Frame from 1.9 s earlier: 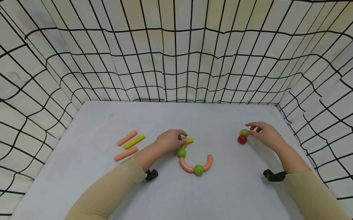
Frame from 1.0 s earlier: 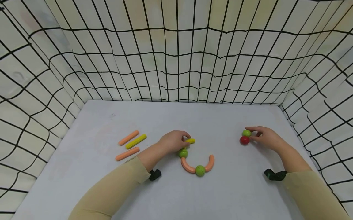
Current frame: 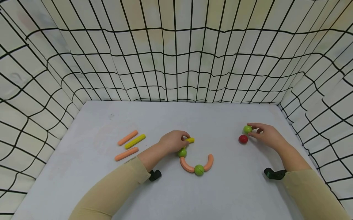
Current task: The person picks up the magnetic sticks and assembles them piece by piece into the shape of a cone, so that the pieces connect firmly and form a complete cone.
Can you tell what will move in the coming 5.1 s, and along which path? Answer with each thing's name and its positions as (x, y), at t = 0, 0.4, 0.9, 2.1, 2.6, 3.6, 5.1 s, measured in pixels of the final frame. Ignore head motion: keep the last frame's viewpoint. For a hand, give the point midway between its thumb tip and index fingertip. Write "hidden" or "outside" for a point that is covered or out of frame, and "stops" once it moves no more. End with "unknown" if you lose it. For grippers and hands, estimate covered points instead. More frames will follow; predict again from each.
green magnetic ball: (248, 130) (243, 128) (228, 130) (203, 140) (201, 141) stops
right hand: (240, 130) (236, 128) (221, 130) (195, 141) (193, 141) (194, 141) (204, 161)

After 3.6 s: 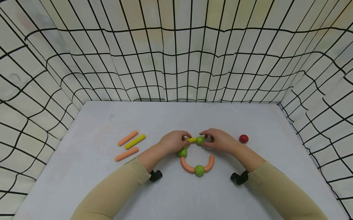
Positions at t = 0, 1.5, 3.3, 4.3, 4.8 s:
green magnetic ball: (199, 170) (199, 170) (204, 164) stops
curved orange magnetic stick: (211, 164) (210, 164) (210, 154) stops
right hand: (194, 141) (204, 161) (202, 151) stops

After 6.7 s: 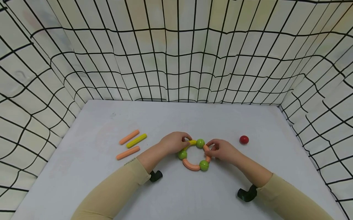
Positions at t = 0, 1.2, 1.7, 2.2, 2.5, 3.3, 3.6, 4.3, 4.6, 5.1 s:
green magnetic ball: (182, 155) (184, 163) (184, 163) (184, 163) (184, 163) (185, 159) stops
green magnetic ball: (204, 166) (208, 162) stops
left hand: (184, 142) (179, 148) (179, 148) (179, 150) (180, 154) (179, 152) (177, 152) (150, 140) (137, 142) (128, 147)

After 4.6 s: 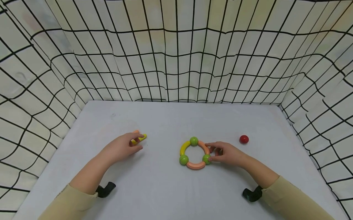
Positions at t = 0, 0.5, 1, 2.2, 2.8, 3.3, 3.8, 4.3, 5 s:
straight orange magnetic stick: (128, 153) (128, 153) (128, 153) (140, 148) (156, 144) (169, 139) (177, 139) (183, 137) (192, 132)
left hand: (137, 142) (128, 147) (126, 152) (138, 148) (154, 142) (166, 138) (172, 137) (179, 136) (188, 130)

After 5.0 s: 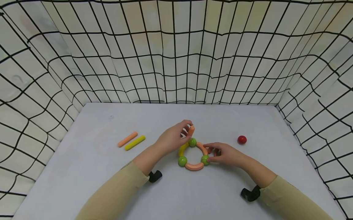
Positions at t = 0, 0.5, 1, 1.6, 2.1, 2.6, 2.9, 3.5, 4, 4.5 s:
green magnetic ball: (182, 161) (182, 161) (182, 161) (182, 161) (182, 161) (182, 161) (182, 161) (182, 161) (182, 160) (179, 154)
left hand: (186, 131) (188, 132) (188, 131) (188, 134) (187, 134) (176, 139) (175, 146) (174, 157) (176, 161) (173, 154)
right hand: (198, 154) (198, 153) (198, 153) (198, 154) (198, 154) (198, 155) (198, 156) (198, 158) (197, 159) (195, 161)

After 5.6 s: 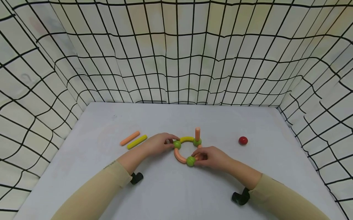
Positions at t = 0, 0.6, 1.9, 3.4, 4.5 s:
green magnetic ball: (191, 161) (186, 161) (186, 160) (183, 159) (183, 159)
curved orange magnetic stick: (199, 152) (195, 155) (197, 157) stops
curved orange magnetic stick: (179, 157) (176, 154) (177, 153) (176, 149) (176, 149)
left hand: (170, 143) (170, 140) (173, 139) (155, 137) (133, 138)
right hand: (186, 161) (182, 160) (191, 154) stops

